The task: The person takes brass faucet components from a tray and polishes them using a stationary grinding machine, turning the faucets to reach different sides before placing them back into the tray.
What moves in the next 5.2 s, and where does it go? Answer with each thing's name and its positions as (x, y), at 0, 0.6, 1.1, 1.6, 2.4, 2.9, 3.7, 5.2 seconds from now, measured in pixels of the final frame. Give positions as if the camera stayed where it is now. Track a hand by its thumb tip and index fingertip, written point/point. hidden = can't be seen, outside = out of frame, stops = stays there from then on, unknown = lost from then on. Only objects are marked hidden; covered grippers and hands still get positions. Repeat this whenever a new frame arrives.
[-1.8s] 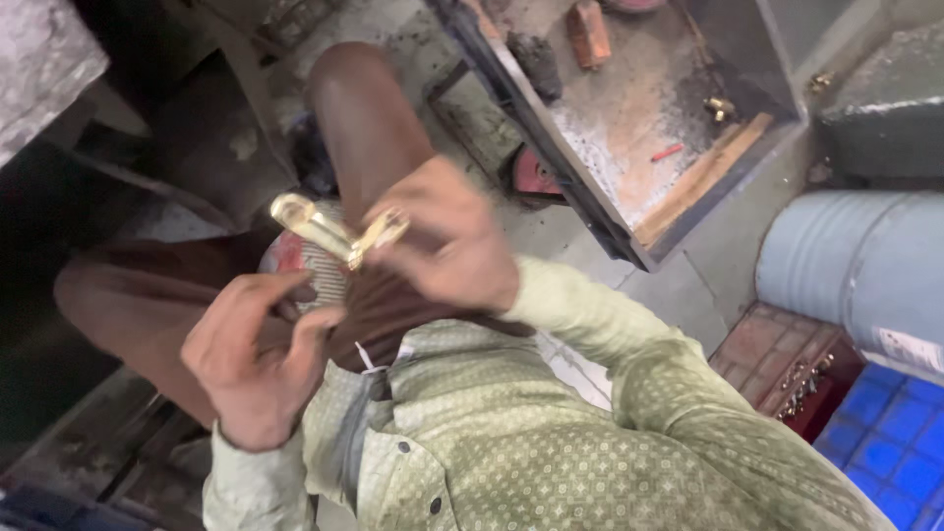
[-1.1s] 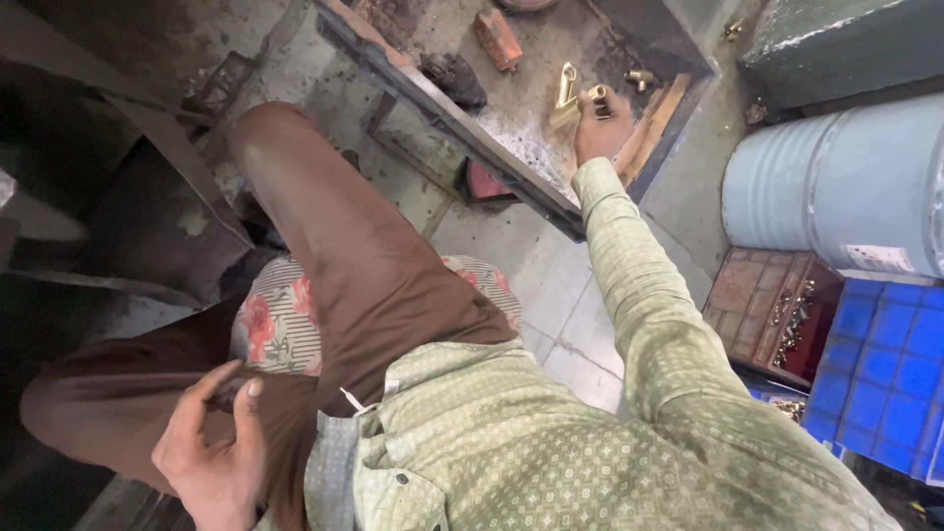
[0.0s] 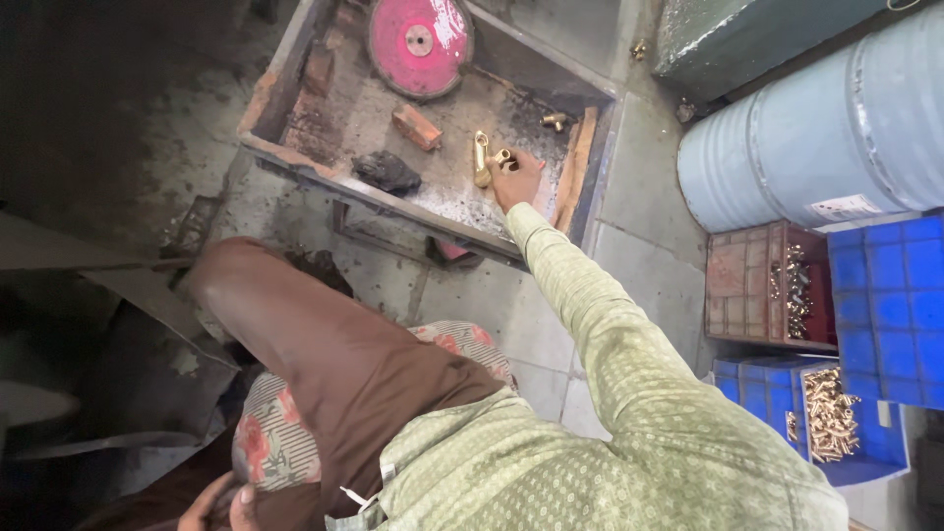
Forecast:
brass L-shaped faucet body: (487, 162) (453, 158) stops
brass L-shaped faucet body: hidden hidden outside outside outside (144, 486) (205, 471) outside
left hand: (249, 482)/(234, 476) (176, 481)/(165, 463) outside outside outside (203, 493)/(222, 470) (255, 497)/(262, 486) outside
right hand: (488, 161)/(504, 151) (401, 107)/(396, 101) (243, 292)/(247, 282) (196, 313)/(208, 295) (197, 356)/(196, 338) (212, 464)/(159, 420) (244, 437)/(221, 399) (230, 526)/(175, 485)

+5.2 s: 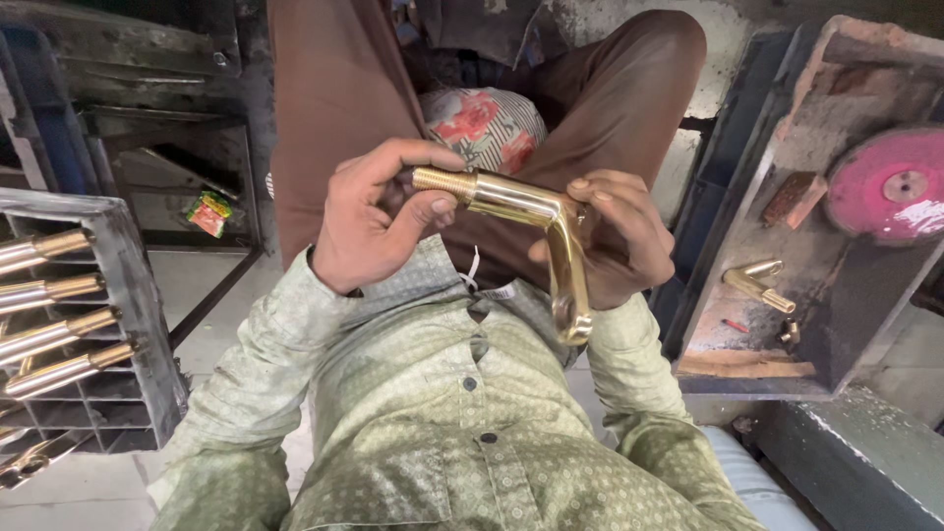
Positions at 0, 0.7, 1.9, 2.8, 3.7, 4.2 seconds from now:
brass L-shaped faucet body: (538, 209) (538, 207) outside outside outside outside
left hand: (451, 196)/(455, 162) (453, 197)/(455, 160) outside outside outside outside
right hand: (524, 241)/(597, 191) (526, 249)/(592, 200) outside outside outside outside

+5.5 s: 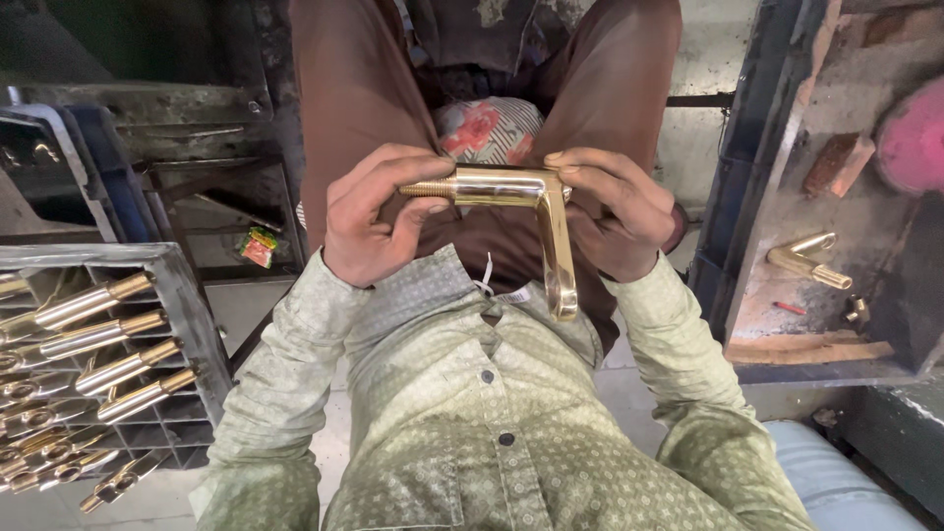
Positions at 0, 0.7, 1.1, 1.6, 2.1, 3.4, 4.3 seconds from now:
brass L-shaped faucet body: (524, 192) outside outside outside outside (524, 201) (521, 204)
left hand: (447, 194)/(443, 160) (431, 4)/outside outside outside outside (430, 211)/(436, 194) (426, 212)/(432, 201)
right hand: (551, 192)/(566, 166) outside outside outside outside (557, 223)/(572, 169) (560, 222)/(572, 176)

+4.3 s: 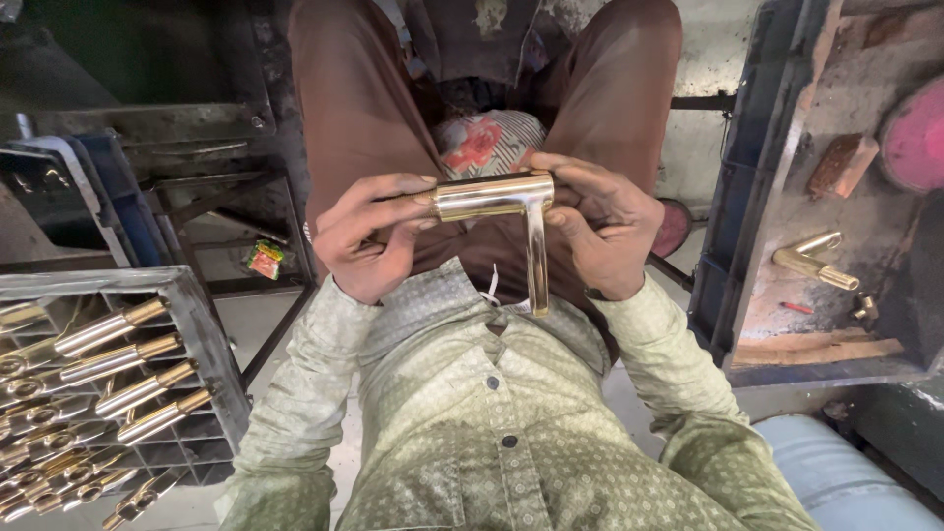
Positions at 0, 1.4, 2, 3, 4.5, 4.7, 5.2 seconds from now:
brass L-shaped faucet body: (512, 199) (492, 156) (484, 151) (439, 0) (445, 1) (445, 3) (441, 20)
left hand: (420, 209)/(425, 199) (420, 201)/(425, 190) (370, 222)/(378, 148) outside outside outside outside
right hand: (550, 215)/(560, 170) (522, 215)/(523, 179) (525, 198)/(524, 165) (461, 18)/(476, 43) (457, 16)/(475, 35) (458, 18)/(474, 36) (460, 48)/(481, 74)

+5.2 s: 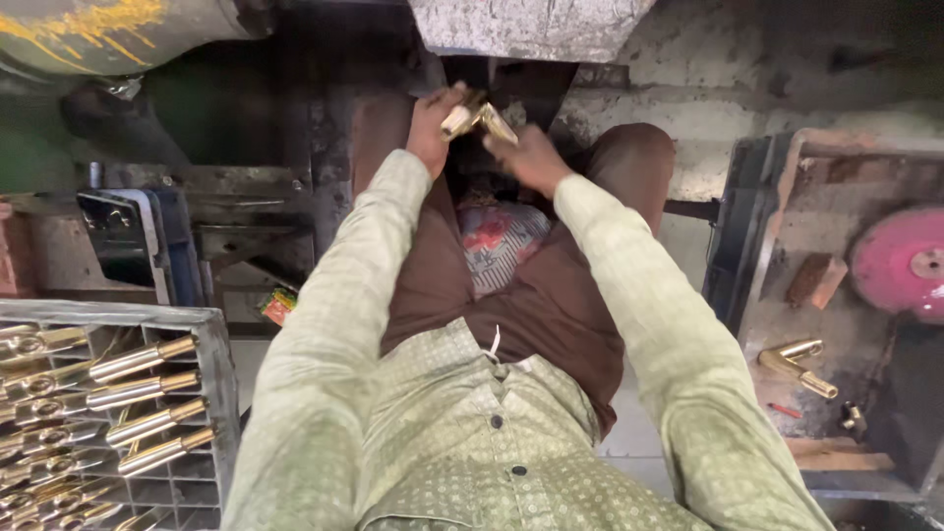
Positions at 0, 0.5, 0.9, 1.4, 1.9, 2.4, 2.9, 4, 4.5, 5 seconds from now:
brass L-shaped faucet body: (472, 117) (470, 273) (474, 281) (535, 238) (505, 319) (536, 302) (563, 240) (534, 97) stops
left hand: (460, 83)/(472, 91) (459, 240)/(496, 238) (464, 252)/(500, 247) (423, 232)/(457, 209) (498, 278)/(512, 255) (509, 253)/(509, 224) (485, 215)/(498, 202) (493, 87)/(509, 92) (492, 84)/(506, 85) (488, 91)/(499, 96)
right hand: (486, 140)/(502, 162) (484, 320)/(495, 315) (490, 329)/(503, 326) (527, 302)/(532, 304) (553, 311)/(572, 249) (565, 262)/(573, 245) (607, 168)/(598, 179) (592, 42)/(574, 31) (589, 30)/(569, 19) (551, 36)/(542, 38)

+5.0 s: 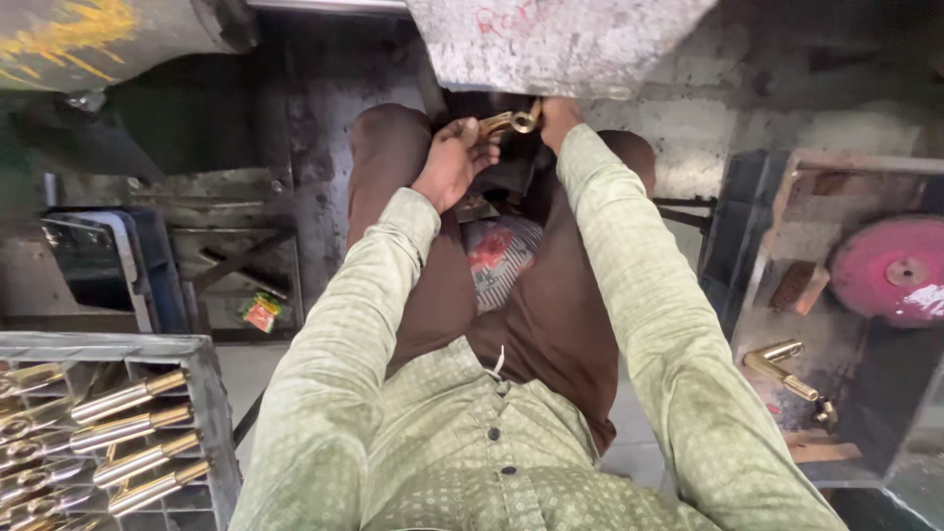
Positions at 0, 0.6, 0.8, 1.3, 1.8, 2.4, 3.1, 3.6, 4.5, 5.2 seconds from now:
brass L-shaped faucet body: (513, 121) (536, 353) (547, 375) (554, 401) (553, 408) (514, 385) (514, 385) (515, 375) (512, 146) (503, 168)
left hand: (474, 120)/(485, 125) (476, 313)/(486, 286) (482, 336)/(493, 305) (485, 372)/(498, 333) (490, 370)/(509, 318) (493, 347)/(509, 301) (500, 328)/(516, 296) (501, 312)/(516, 278) (475, 119)/(480, 111) (479, 132)/(492, 136)
right hand: (535, 64)/(526, 66) (616, 298)/(584, 294) (637, 316)/(606, 308) (653, 342)/(614, 327) (663, 358)/(619, 344) (623, 399)/(589, 360) (624, 398)/(588, 367) (604, 378)/(581, 358) (560, 126)/(560, 143) (546, 162)/(543, 178)

